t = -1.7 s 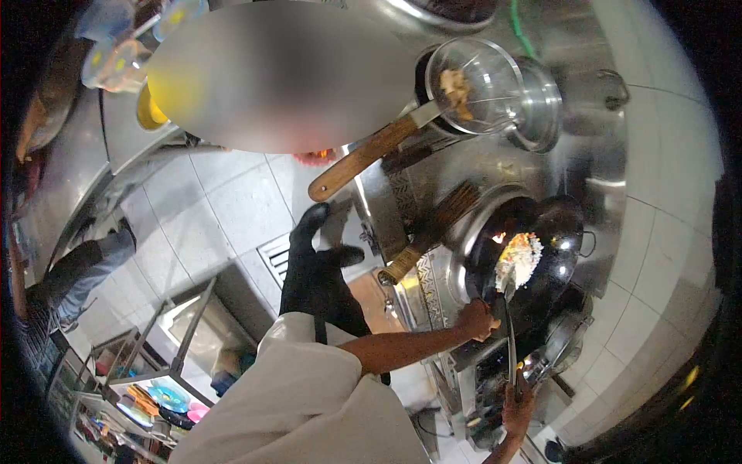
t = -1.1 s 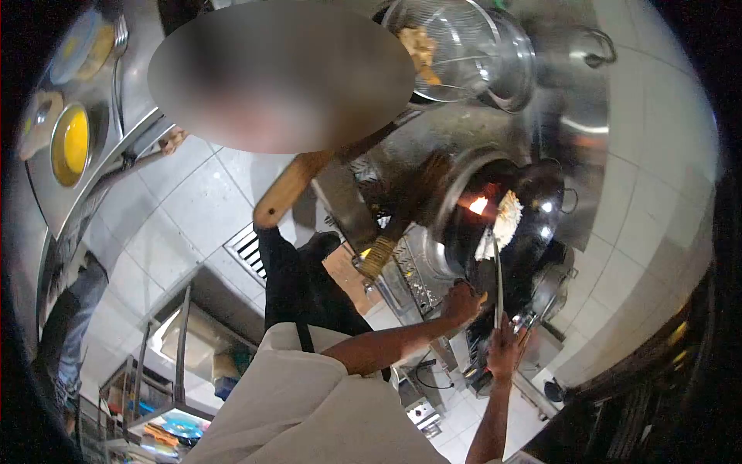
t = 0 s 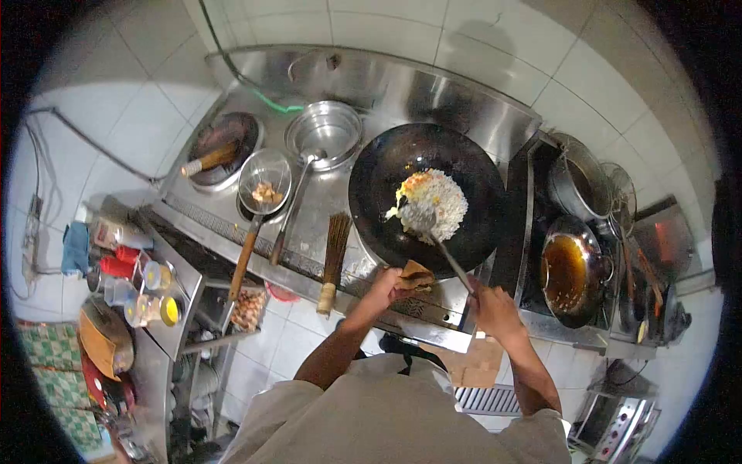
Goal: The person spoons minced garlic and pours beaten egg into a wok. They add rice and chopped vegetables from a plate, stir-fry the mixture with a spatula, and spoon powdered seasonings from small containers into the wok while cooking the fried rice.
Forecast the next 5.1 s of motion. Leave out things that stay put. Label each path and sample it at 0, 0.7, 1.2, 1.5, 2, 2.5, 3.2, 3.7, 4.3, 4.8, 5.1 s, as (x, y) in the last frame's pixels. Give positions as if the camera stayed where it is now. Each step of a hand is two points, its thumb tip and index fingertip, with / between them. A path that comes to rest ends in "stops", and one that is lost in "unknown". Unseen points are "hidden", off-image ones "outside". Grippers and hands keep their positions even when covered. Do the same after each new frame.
large black wok: (427, 201) (428, 201) (433, 199) (435, 200) (436, 201) (435, 202) (433, 202) (435, 202) (434, 203) (435, 200) (442, 201)
long metal wok spatula: (444, 252) (432, 241) stops
right hand: (474, 295)/(473, 273) (425, 354)/(434, 354) (403, 339)/(409, 333) (397, 339)/(401, 333) (399, 337)/(405, 331) (400, 338)/(406, 333) (399, 340)/(405, 336) stops

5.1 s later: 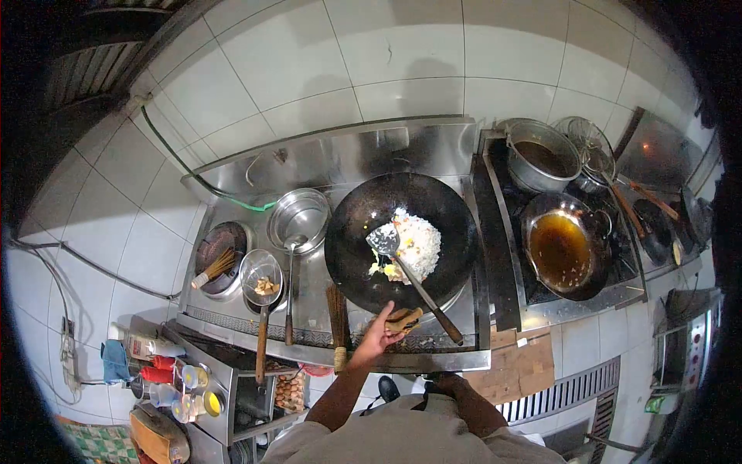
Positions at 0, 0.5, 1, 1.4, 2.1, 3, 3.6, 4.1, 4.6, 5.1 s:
large black wok: (401, 244) (405, 245) (400, 244) (397, 247) (390, 248) (383, 252) (380, 253) (388, 249) (391, 246) (395, 247)
long metal wok spatula: (413, 280) (413, 280) (413, 280) (413, 280) (413, 273) (438, 289) (418, 280) (418, 255) (424, 271) (442, 296)
right hand: (431, 378)/(437, 375) (431, 379)/(437, 378) (432, 378)/(438, 377) (438, 379)/(445, 379) (428, 313)/(441, 314) (459, 317)/(450, 299) (418, 312)/(415, 295) (432, 302)/(429, 279) (444, 289)/(435, 273) (456, 288)/(453, 282)

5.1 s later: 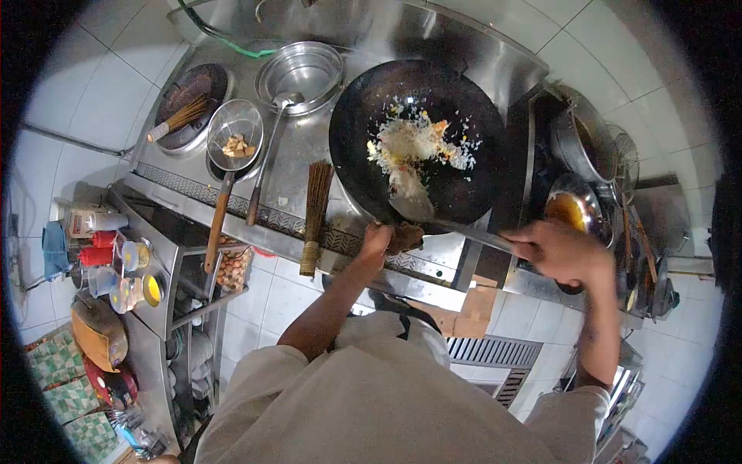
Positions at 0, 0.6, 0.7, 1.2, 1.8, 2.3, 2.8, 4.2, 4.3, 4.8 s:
large black wok: (419, 146) (420, 152) (419, 151) (413, 151) (415, 152) (424, 154) (427, 163) (411, 216) (407, 227) (411, 212)
long metal wok spatula: (466, 231) (452, 175) (444, 204) (421, 214) (439, 175) (513, 206) (456, 223) (434, 264) (434, 259) (432, 238)
folded brown pot-holder cloth: (406, 238) (410, 239) (409, 239) (405, 237) (405, 237) (405, 238) (416, 247) (387, 295) (380, 312) (380, 293)
left hand: (392, 224)/(393, 221) (398, 226)/(401, 221) (397, 225)/(401, 220) (393, 220)/(398, 219) (393, 213)/(405, 215) (397, 227)/(404, 225) (403, 229)/(407, 227) (377, 283)/(380, 280) (375, 294)/(377, 289) (370, 284)/(377, 278)
right hand: (516, 245)/(507, 233) (476, 224)/(477, 191) (476, 233)/(473, 205) (453, 256)/(444, 222) (478, 223)/(475, 207) (558, 197)/(573, 202) (504, 279)/(509, 276) (446, 352)/(456, 343) (443, 338)/(456, 325) (436, 319)/(444, 314)

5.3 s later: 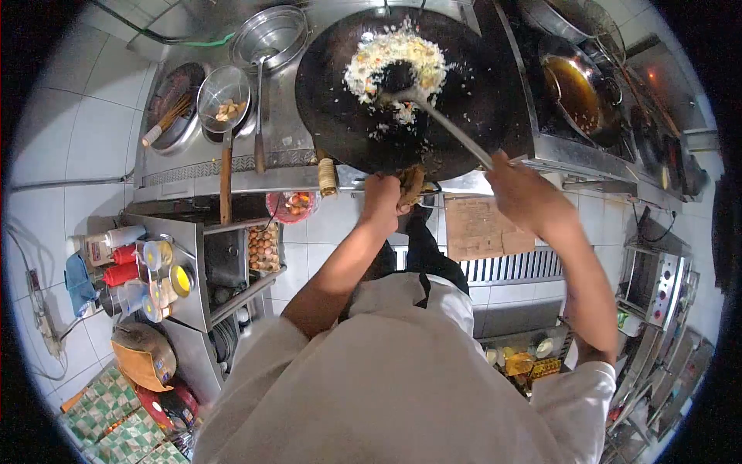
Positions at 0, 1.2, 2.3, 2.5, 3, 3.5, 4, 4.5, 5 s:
large black wok: (403, 93) (400, 39) (395, 38) (394, 42) (394, 41) (387, 33) (395, 42) (398, 46) (395, 37)
long metal wok spatula: (454, 131) (444, 92) (413, 74) (444, 65) (437, 47) (427, 44) (431, 51) (434, 27) (469, 35)
folded brown pot-holder cloth: (409, 187) (412, 114) (420, 114) (418, 118) (417, 115) (409, 106) (415, 119) (417, 121) (411, 112)
left hand: (400, 163)/(407, 159) (399, 107)/(401, 104) (401, 105)/(408, 105) (402, 107)/(408, 105) (402, 109)/(407, 105) (401, 95)/(411, 92) (399, 106)/(404, 103) (397, 110)/(402, 109) (400, 100)/(408, 102)
right hand: (488, 174)/(493, 164) (431, 216)/(444, 193) (447, 97)/(457, 94) (469, 90)/(477, 94) (470, 71)/(484, 74) (466, 70)/(482, 75) (451, 83)/(464, 83) (484, 31)/(495, 36) (511, 16)/(511, 18)

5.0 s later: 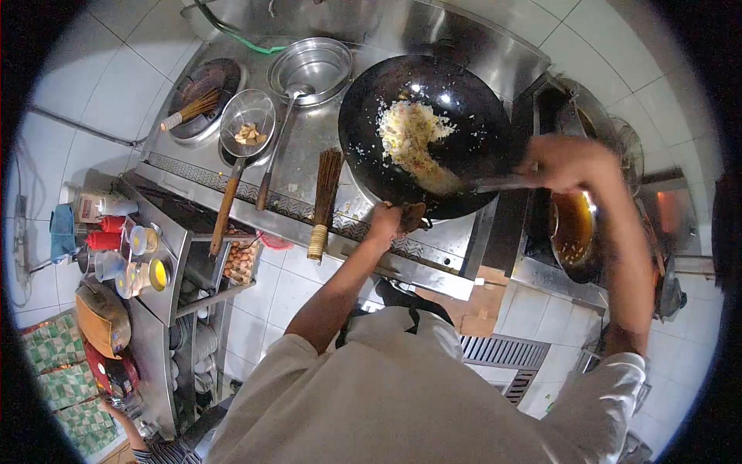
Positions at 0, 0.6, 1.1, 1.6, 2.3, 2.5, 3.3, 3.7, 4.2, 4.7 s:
large black wok: (425, 137) (420, 168) (401, 198) (408, 193) (409, 186) (419, 184) (403, 199) (414, 182) (408, 187) (416, 149)
long metal wok spatula: (489, 184) (446, 240) (435, 257) (430, 239) (440, 225) (460, 253) (440, 245) (447, 223) (456, 237) (456, 230)
folded brown pot-holder cloth: (412, 217) (414, 235) (388, 284) (379, 294) (378, 288) (387, 250) (380, 276) (391, 261) (380, 262) (404, 218)
left hand: (406, 203)/(413, 205) (405, 224)/(408, 223) (379, 265)/(384, 262) (374, 271)/(379, 269) (376, 268)/(380, 265) (383, 235)/(393, 233) (374, 256)/(381, 256) (385, 248)/(388, 251) (376, 243)/(380, 250) (391, 210)/(395, 211)
right hand: (538, 181)/(538, 179) (484, 292)/(489, 281) (457, 304)/(467, 287) (441, 299)/(450, 287) (451, 286)/(457, 288) (475, 291)/(482, 291) (458, 278)/(465, 272) (459, 271)/(465, 265) (468, 275)/(476, 273) (475, 263)/(486, 264)

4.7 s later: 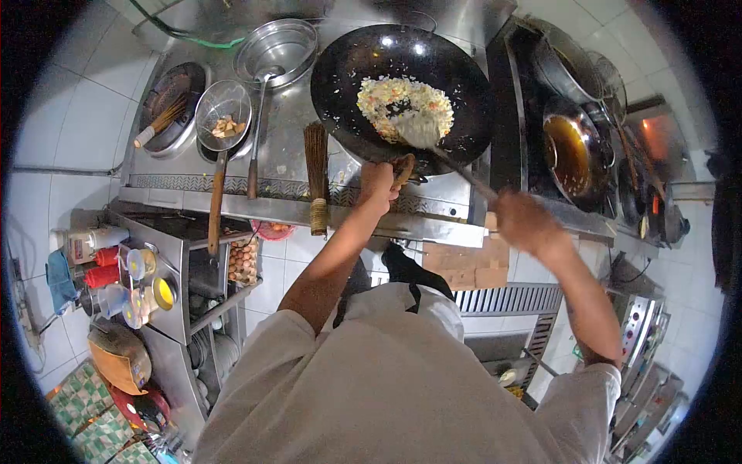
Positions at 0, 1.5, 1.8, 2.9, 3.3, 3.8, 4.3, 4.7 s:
large black wok: (402, 100) (400, 85) (403, 84) (407, 84) (405, 93) stops
long metal wok spatula: (461, 169) (431, 128) (432, 107) (448, 105) (475, 84) (441, 135) (448, 123) (444, 122)
left hand: (389, 166)/(393, 165) (396, 156)/(406, 154) (392, 160)/(399, 156) (398, 156)/(404, 155) (391, 162)/(395, 162) (399, 164)/(402, 165) (395, 156)/(404, 155) (394, 157)/(400, 154)
right hand: (488, 199)/(498, 200) (459, 160)/(471, 159) (467, 145)/(480, 145) (488, 135)/(495, 135) (532, 78)/(532, 76) (495, 137)/(482, 129) (471, 163)/(471, 132) (471, 148)/(464, 123)

